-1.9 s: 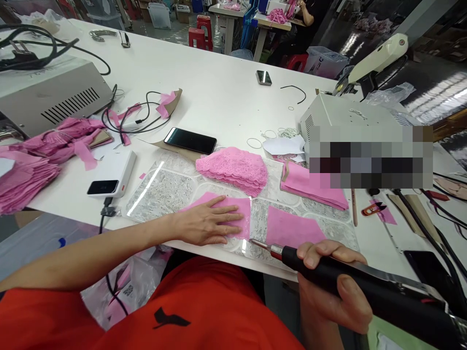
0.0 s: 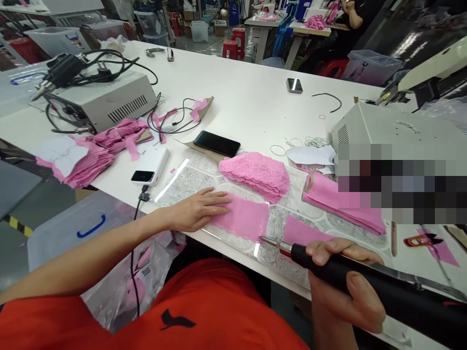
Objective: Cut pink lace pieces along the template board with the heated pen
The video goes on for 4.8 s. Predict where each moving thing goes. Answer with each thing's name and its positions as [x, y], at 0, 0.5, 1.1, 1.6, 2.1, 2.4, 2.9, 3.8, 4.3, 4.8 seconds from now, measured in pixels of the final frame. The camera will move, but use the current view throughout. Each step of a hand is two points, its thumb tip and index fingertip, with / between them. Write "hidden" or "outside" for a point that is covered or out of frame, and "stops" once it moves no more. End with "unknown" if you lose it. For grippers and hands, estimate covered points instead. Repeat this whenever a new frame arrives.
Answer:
black heated cutting pen: [387, 291] [336, 271] [288, 253] [244, 230] [229, 224] [225, 225] [326, 219] [370, 232] [372, 233] [367, 230]
left hand: [211, 216]/[231, 212] [192, 212]/[206, 215] [184, 214]/[199, 220] [183, 211]/[199, 219] [182, 212]/[198, 219] [181, 212]/[197, 220] [214, 213]/[225, 214] [252, 230]/[258, 216] [255, 231]/[262, 218] [259, 234]/[265, 218]

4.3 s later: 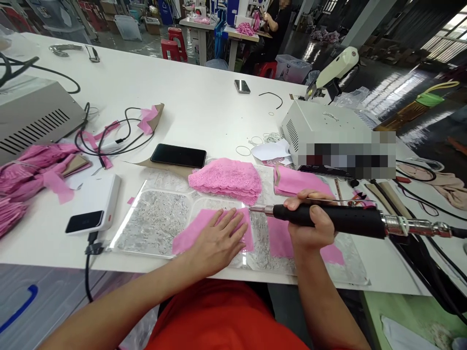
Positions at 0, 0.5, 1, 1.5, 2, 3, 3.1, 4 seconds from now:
black heated cutting pen: [341, 219] [337, 217] [342, 218] [351, 224] [346, 224] [343, 225] [342, 224] [332, 223]
left hand: [244, 243]/[247, 226] [248, 244]/[250, 224] [253, 244]/[252, 223] [250, 242]/[253, 226] [251, 243]/[254, 225] [252, 246]/[253, 225] [252, 246]/[253, 225] [217, 242]/[221, 225]
right hand: [309, 208]/[310, 199] [309, 208]/[310, 198] [315, 208]/[315, 199] [323, 214]/[324, 202] [317, 215]/[319, 203] [314, 216]/[314, 205] [313, 215]/[313, 205] [305, 216]/[302, 206]

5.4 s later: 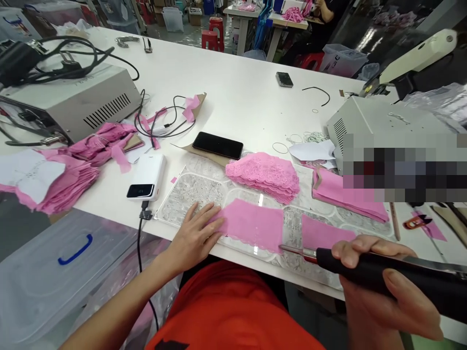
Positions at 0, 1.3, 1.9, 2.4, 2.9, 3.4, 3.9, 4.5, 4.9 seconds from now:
black heated cutting pen: [401, 276] [391, 249] [315, 200] [312, 198] [324, 204] [311, 209] [304, 207] stops
left hand: [218, 231]/[226, 222] [239, 225]/[243, 219] [237, 226]/[242, 220] [236, 226]/[242, 219] [224, 237]/[231, 229] [216, 245]/[222, 236] [213, 246]/[220, 239] [207, 251]/[216, 242] [206, 250]/[216, 242]
right hand: [384, 271]/[376, 250] [364, 238]/[361, 221] [288, 193]/[286, 184] [283, 190]/[284, 185] [299, 197]/[298, 187] [286, 202]/[286, 192] [280, 201]/[280, 192] stops

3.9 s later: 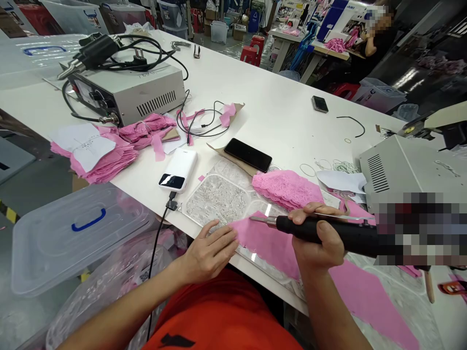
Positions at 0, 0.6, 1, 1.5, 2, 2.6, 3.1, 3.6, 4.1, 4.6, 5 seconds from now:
black heated cutting pen: [349, 236] [347, 237] [348, 237] [344, 236] [333, 238] [321, 242] [319, 236] [412, 266] [392, 255] [401, 255] [454, 294]
left hand: [230, 250]/[240, 245] [224, 253]/[236, 248] [223, 253]/[236, 247] [223, 253]/[236, 247] [224, 253]/[236, 248] [223, 253]/[236, 249] [222, 251]/[235, 248] [253, 234]/[264, 228] [261, 236]/[265, 224] [260, 235]/[264, 225] [271, 240]/[276, 229]
right hand: [318, 223]/[320, 214] [316, 223]/[318, 214] [316, 223]/[319, 215] [315, 222]/[316, 217] [304, 226]/[306, 218] [291, 228]/[293, 220] [293, 223]/[296, 218] [373, 244]/[375, 236] [353, 232]/[358, 225] [364, 234]/[368, 230] [404, 264]/[409, 257]

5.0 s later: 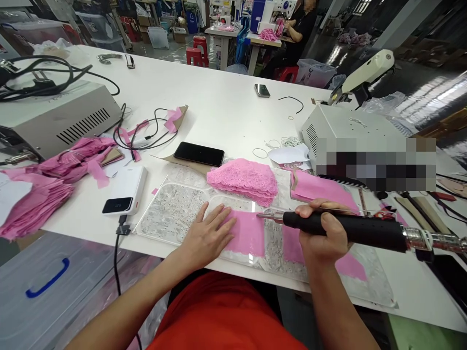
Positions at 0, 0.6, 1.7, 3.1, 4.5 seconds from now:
black heated cutting pen: [354, 228] [335, 222] [364, 227] [379, 241] [431, 260]
left hand: [232, 233]/[236, 220] [232, 233]/[236, 221] [264, 252]/[268, 237] [265, 266]/[272, 256] [272, 273]/[282, 266]
right hand: [324, 217]/[325, 210] [306, 210]/[308, 203] [332, 213]/[334, 208] [342, 226]/[344, 221] [383, 242]/[381, 232]

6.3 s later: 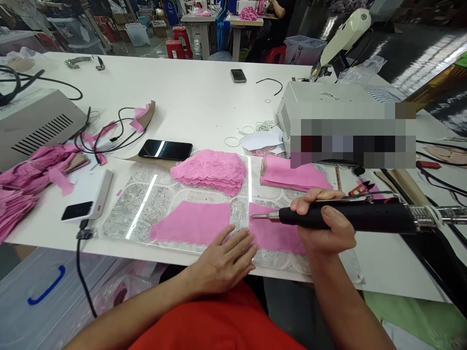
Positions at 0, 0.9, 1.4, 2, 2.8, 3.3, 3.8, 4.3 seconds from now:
black heated cutting pen: [358, 216] [359, 217] [351, 215] [390, 219] [382, 212] [424, 230] [457, 237] [457, 242]
left hand: [251, 264]/[257, 249] [251, 267]/[258, 253] [251, 266]/[258, 252] [260, 229]/[263, 217] stops
right hand: [324, 210]/[322, 200] [327, 214]/[323, 204] [319, 214]/[316, 207] [354, 208]/[354, 198] [348, 203]/[350, 197] [383, 216]/[384, 208] [405, 219]/[407, 212] [410, 224]/[413, 216]

